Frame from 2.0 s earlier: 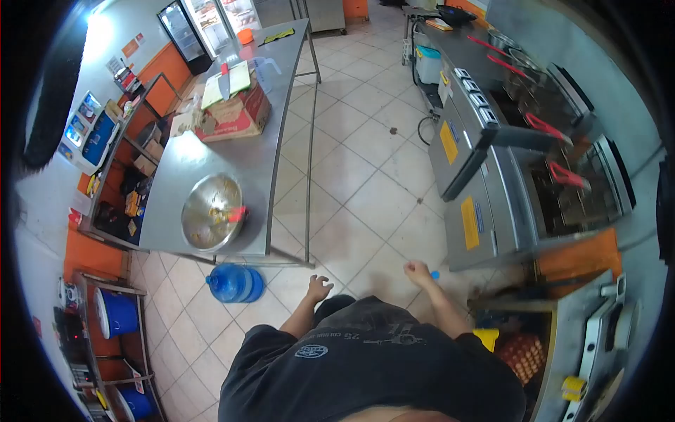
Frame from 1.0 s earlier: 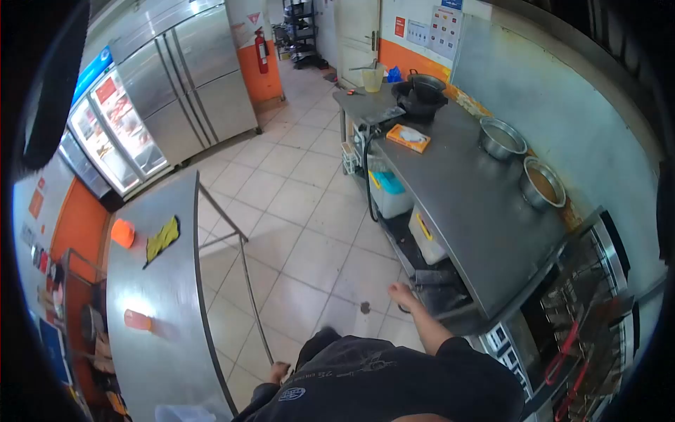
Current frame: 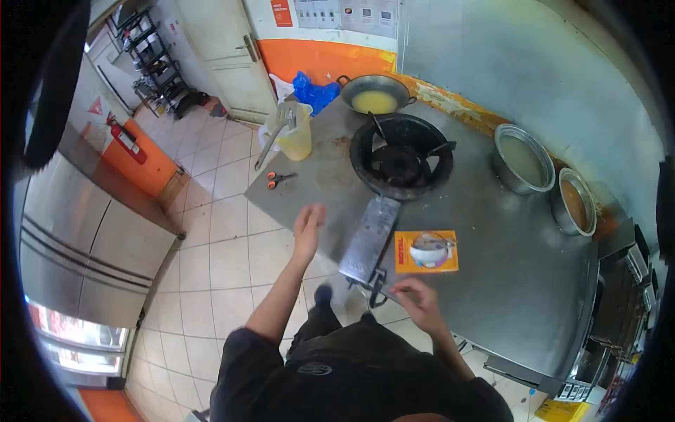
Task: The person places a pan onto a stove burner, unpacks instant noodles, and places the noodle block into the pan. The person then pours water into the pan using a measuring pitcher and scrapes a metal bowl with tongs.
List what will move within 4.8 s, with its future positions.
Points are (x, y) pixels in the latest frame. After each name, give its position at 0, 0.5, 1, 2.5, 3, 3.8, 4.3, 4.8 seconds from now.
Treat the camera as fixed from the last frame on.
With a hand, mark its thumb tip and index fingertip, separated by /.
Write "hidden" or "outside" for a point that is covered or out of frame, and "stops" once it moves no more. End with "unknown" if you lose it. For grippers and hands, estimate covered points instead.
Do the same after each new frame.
two-handled metal wok: (374, 96) (374, 95) (376, 94) (403, 147) stops
left hand: (316, 208)/(321, 208) (355, 106)/(355, 111) (359, 103)/(358, 106) (342, 175)/(336, 180) (323, 238)/(319, 244) (279, 304)/(282, 301) (226, 317)/(228, 321) (226, 326)/(228, 328)
right hand: (399, 293)/(397, 287) (427, 257)/(427, 255) (413, 273)/(414, 271) (456, 166)/(455, 165) (463, 176)/(472, 175) (346, 281)/(352, 290) (344, 285)/(345, 286) (351, 287)/(359, 283)

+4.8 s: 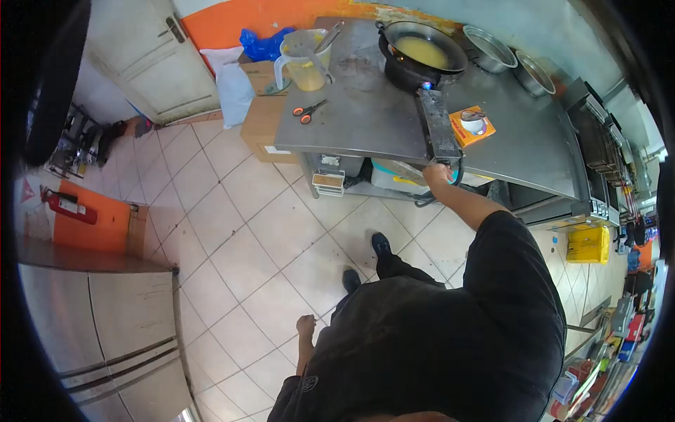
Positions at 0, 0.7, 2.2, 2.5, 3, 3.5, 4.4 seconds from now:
white cutting board: hidden (586, 385) (586, 385) (584, 386) (581, 405) outside outside
red-handled knife: hidden hidden (591, 389) (577, 392) (566, 415) outside outside
torn cardboard box with plastic bags: hidden hidden (564, 379) (564, 379) (564, 379) (567, 390) (581, 388)
left hand: (311, 314)/(313, 316) (332, 264)/(328, 260) (596, 344)/(592, 345) (600, 361)/(599, 359) (599, 385)/(596, 387) (590, 384)/(591, 383) (592, 391)/(593, 395)
right hand: (436, 177)/(439, 171) (451, 304)/(451, 305) (576, 411)/(573, 412) (568, 410)/(565, 409) outside outside (584, 399)/(583, 402)

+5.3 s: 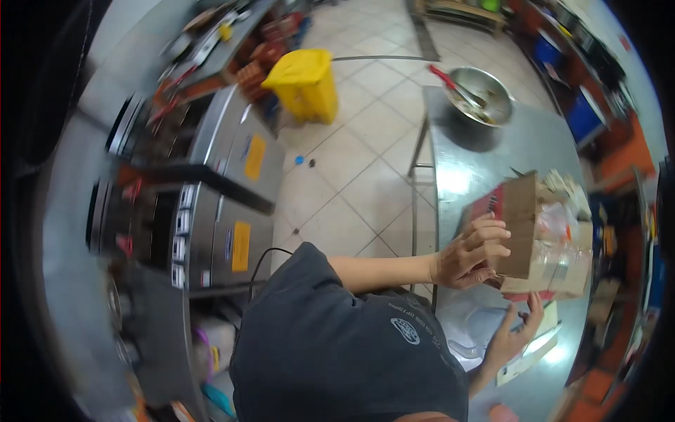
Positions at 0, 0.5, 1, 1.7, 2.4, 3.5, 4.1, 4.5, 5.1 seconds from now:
torn cardboard box with plastic bags: (530, 237) (472, 295) hidden hidden hidden hidden hidden hidden hidden
left hand: (492, 273)/(505, 253) (330, 275)/(328, 275) (267, 320)/(270, 325) (299, 149)/(298, 153) (326, 39)/(325, 43) (301, 13)/(300, 15) (305, 6)/(304, 10) stops
right hand: (510, 305)/(531, 293) (365, 306)/(368, 309) (308, 247)/(316, 249) (345, 89)/(351, 90) (424, 64)/(425, 66) (354, 1)/(357, 3) outside (339, 1)/(341, 3) outside

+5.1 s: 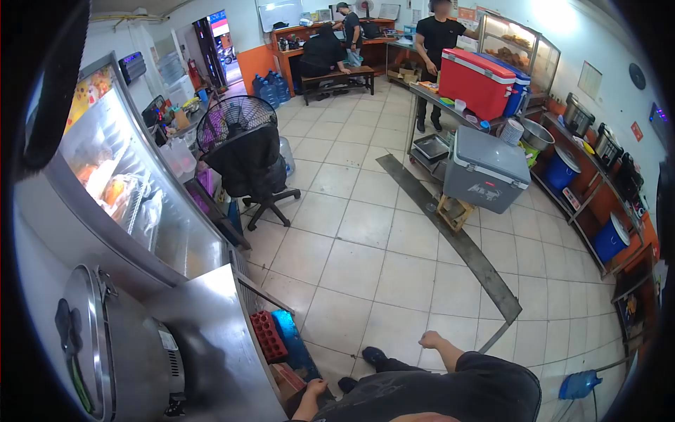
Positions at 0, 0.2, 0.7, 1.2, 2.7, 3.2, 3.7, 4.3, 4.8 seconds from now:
Indomie cardboard box: (287, 382) (287, 382) (287, 382) (287, 382) (278, 381) (281, 369) stops
left hand: (329, 381)/(325, 384) (329, 376)/(325, 378) (331, 374)/(328, 377) (330, 379)/(328, 383) (265, 379)/(268, 380) (290, 366)/(293, 367) (295, 382)/(292, 384) (303, 380)/(294, 378) (308, 386)/(305, 386)
right hand: (419, 343)/(424, 344) (413, 341)/(418, 342) (416, 340)/(421, 341) (414, 337)/(420, 339) (359, 355)/(361, 355) (308, 364)/(303, 355) (299, 347)/(295, 341) (291, 371)/(302, 361) (300, 373)/(311, 362)

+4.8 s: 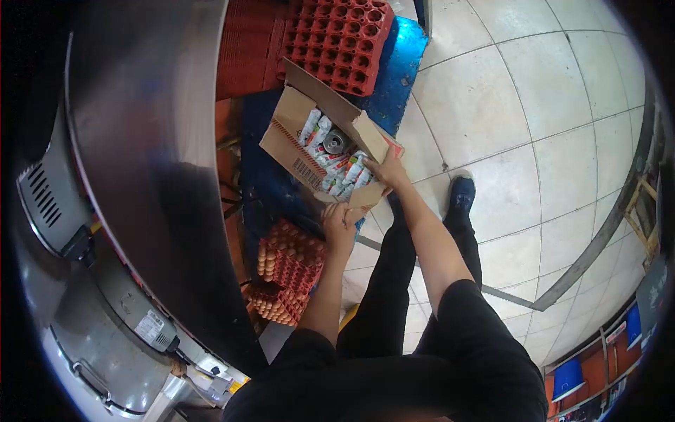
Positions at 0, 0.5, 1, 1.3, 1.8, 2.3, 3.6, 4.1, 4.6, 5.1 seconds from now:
Indomie cardboard box: (329, 146) (330, 148) (333, 151) (335, 155) (346, 168) (346, 168) hidden hidden hidden hidden
white instant noodle packet: hidden hidden hidden hidden hidden (333, 190) outside outside outside outside
white instant noodle packet: hidden hidden hidden hidden hidden (310, 179) outside outside outside outside
left hand: (353, 212)/(348, 208) (370, 176)/(353, 151) (364, 167)/(353, 150) (352, 161)/(348, 143) (344, 149)/(347, 136) (338, 192)/(323, 181) outside outside outside outside
right hand: (362, 162)/(394, 149) (380, 181)/(388, 168) (383, 181)/(392, 164) (385, 182)/(390, 171) (503, 279)/(515, 272) (495, 335)/(503, 324) outside/(434, 419) outside outside outside

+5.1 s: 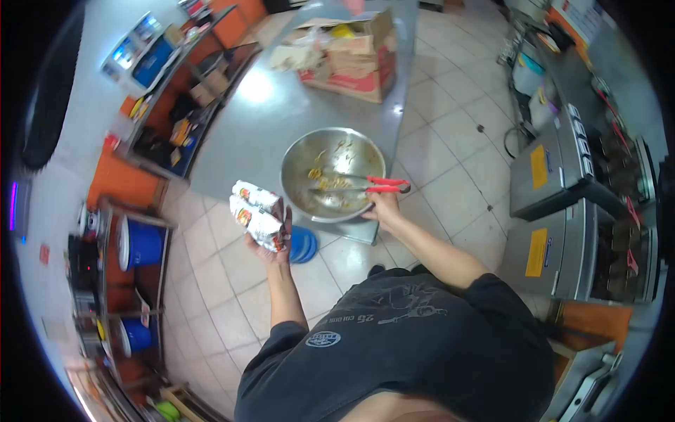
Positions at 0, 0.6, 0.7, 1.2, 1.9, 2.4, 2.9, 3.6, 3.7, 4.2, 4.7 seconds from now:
white instant noodle packet: (256, 223) (454, 40) (456, 31) (483, 16) (503, 15) (539, 33) (543, 28) (548, 27) (547, 27) (545, 26) (543, 22)
white instant noodle packet: (257, 198) (471, 32) (471, 24) (491, 17) (503, 10) (542, 33) (553, 42) stops
steel mixing bowl: (333, 174) (486, 75) (495, 65) (538, 47) (567, 62) stops
red-handled tongs: (364, 185) (505, 88) (511, 77) (541, 56) (561, 58) stops
left hand: (247, 235)/(258, 198) (454, 38)/(465, 38) (453, 29)/(464, 31) (478, 11)/(482, 15) (502, 11)/(504, 15) (539, 28)/(541, 34) (544, 26)/(546, 30) (545, 22)/(546, 23) stops
right hand: (369, 196)/(369, 184) (508, 100)/(506, 96) (513, 89)/(511, 86) (536, 60)/(540, 62) (556, 55)/(557, 60) (540, 33)/(542, 37) (548, 31)/(549, 34) (548, 28)/(552, 32) (547, 30)/(551, 33) (545, 31)/(547, 34) (546, 26)/(550, 28)

